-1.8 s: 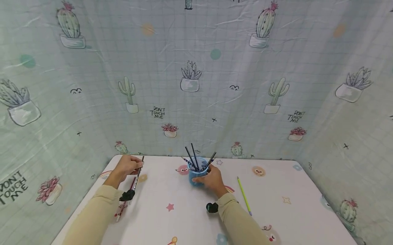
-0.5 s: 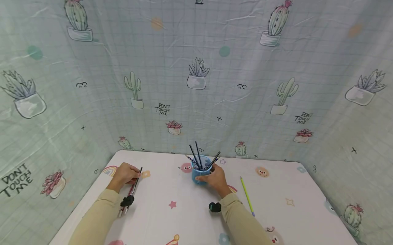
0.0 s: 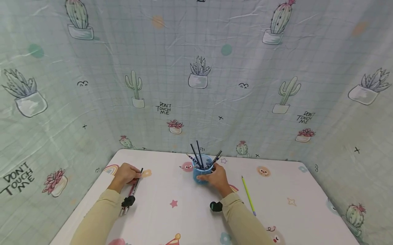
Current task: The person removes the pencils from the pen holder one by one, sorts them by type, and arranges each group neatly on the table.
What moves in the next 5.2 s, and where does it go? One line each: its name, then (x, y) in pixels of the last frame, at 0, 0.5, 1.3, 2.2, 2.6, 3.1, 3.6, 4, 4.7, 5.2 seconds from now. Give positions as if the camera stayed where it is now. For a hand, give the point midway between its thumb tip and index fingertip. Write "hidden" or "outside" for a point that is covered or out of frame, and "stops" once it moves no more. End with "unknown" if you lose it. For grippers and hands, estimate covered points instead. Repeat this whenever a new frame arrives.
blue patterned pencil: hidden hidden hidden hidden hidden hidden hidden (211, 164) (217, 156) (238, 148)
left hand: (139, 175) (136, 177) (163, 163) (197, 163) (202, 165) (201, 164) (201, 164) stops
right hand: (202, 171) (202, 171) (202, 170) (202, 170) (202, 170) (201, 169) (212, 164) (215, 158) (222, 144) (244, 130)

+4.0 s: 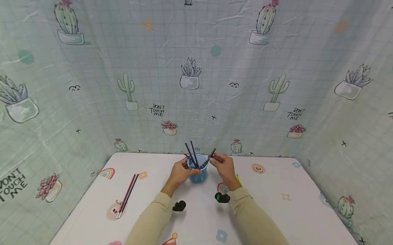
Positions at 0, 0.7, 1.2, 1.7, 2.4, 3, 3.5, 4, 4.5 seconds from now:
blue patterned pencil: (206, 163) (211, 155) (231, 146) (245, 159) (249, 175) (249, 186) (249, 192) stops
right hand: (210, 157) (215, 143) (235, 129) (243, 139) (242, 156) (241, 168) (241, 174) (240, 175) (239, 177)

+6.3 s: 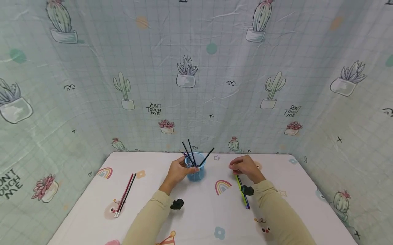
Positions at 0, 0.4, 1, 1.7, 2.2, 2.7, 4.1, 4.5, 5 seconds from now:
dark pencil with white end: (189, 156) (189, 156) (189, 156) (189, 156) (189, 156) (189, 156) (182, 141) (169, 144) (151, 156)
left hand: (191, 162) (191, 162) (191, 162) (193, 162) (192, 162) (181, 156) (176, 126) (165, 123) (151, 135)
right hand: (228, 166) (224, 165) (210, 162) (197, 163) (194, 167) stops

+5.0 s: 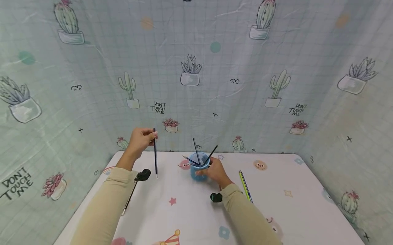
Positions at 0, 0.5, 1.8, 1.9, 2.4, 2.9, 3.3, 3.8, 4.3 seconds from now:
dark pencil with white end: (155, 154) (147, 167) (136, 186) (136, 187) (135, 189) (134, 190) stops
left hand: (156, 134) (151, 147) (143, 167) (143, 168) (142, 172) (140, 173) (140, 174) (139, 175) (141, 170)

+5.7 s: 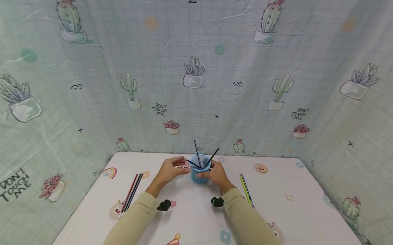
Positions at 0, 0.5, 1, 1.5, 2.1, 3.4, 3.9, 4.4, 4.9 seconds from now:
blue patterned pencil: hidden hidden hidden hidden (202, 169) (230, 149) (247, 157) (253, 170) (253, 179)
left hand: (186, 164) (194, 163) (198, 163) stops
right hand: (199, 170) (199, 169) (200, 168) (203, 170) (200, 168) (234, 137) (246, 140) (249, 151) (247, 162)

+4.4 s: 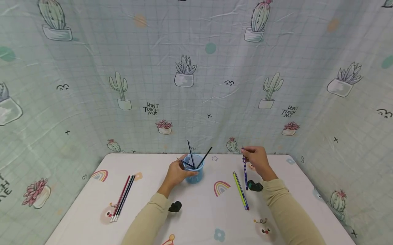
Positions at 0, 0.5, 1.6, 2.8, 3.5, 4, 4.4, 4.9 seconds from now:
blue patterned pencil: (245, 169) (245, 178) (245, 188) stops
left hand: (191, 164) (191, 163) (191, 163) (191, 163) (191, 163) (192, 163) (187, 163) (188, 149)
right hand: (241, 150) (239, 161) (237, 173) (232, 168) (204, 167) (192, 169) stops

